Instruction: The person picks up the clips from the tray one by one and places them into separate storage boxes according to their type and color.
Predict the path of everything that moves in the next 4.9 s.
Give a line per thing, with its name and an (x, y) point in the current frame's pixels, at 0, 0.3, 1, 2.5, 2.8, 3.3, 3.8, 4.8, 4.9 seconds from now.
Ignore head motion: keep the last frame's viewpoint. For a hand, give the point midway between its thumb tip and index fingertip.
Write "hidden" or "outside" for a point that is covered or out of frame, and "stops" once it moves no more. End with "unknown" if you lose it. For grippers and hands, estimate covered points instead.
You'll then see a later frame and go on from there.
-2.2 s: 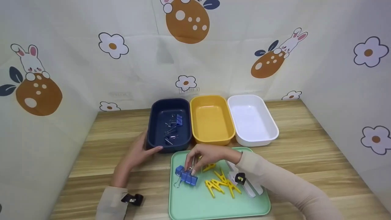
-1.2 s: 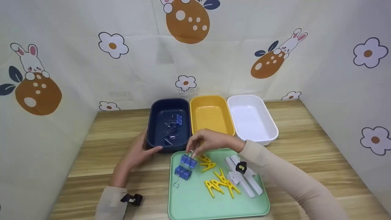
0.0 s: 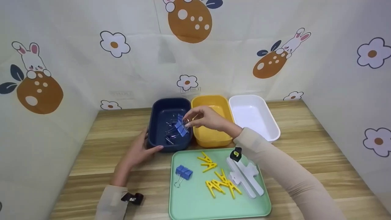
blue binder clip: (181, 128) (180, 122) (176, 114) (178, 136) stops
right hand: (183, 125) (181, 119) (176, 110) (171, 112) (173, 116) (180, 125) (183, 137) (184, 163) (183, 165)

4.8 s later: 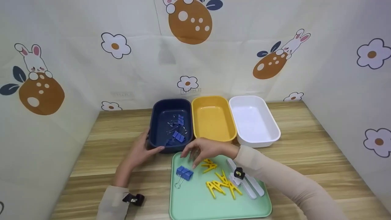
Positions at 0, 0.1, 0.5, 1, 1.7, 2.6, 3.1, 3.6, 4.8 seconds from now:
blue binder clip: (185, 173) (185, 173) (185, 173) (183, 173) (184, 170) (182, 155) (180, 142) (179, 131) (177, 116)
right hand: (184, 164) (184, 165) (182, 171) (181, 175) (181, 172) (179, 157) (177, 144) (176, 133) (173, 118)

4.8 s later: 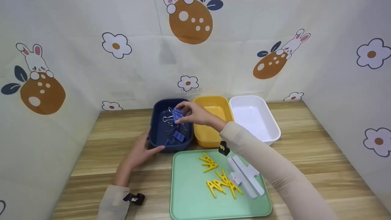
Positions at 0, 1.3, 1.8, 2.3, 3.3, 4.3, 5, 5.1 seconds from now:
blue binder clip: (177, 116) (163, 136) stops
right hand: (173, 117) (170, 113) (173, 115) (180, 121) (201, 141) (214, 163) (213, 168) (213, 168)

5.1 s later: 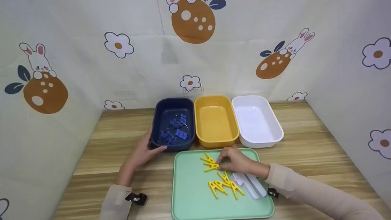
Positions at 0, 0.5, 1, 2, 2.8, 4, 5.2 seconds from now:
yellow clothespin: (212, 166) (212, 166) (212, 160) (213, 135) (214, 118) (211, 130) (211, 130)
right hand: (215, 169) (215, 168) (216, 162) (218, 139) (219, 122) (218, 116) (219, 131)

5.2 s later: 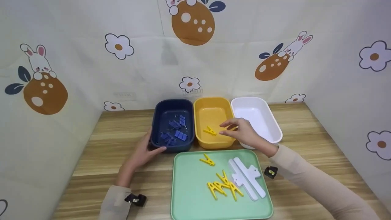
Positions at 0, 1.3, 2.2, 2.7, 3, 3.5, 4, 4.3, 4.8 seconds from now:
yellow clothespin: (208, 161) (208, 161) (208, 161) (208, 159) (208, 156) (209, 150) (211, 143) (213, 137) (215, 126)
right hand: (218, 132) (208, 161) (205, 163) (206, 163) (206, 159) (208, 154) (210, 147) (211, 141) (214, 131)

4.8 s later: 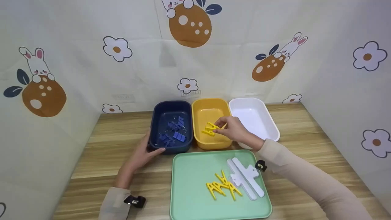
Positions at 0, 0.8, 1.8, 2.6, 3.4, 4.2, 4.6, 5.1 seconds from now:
yellow clothespin: (213, 127) (213, 116) (214, 129) stops
right hand: (212, 131) (212, 120) (215, 119) (217, 131) (222, 155) (220, 173) (219, 176) (221, 177)

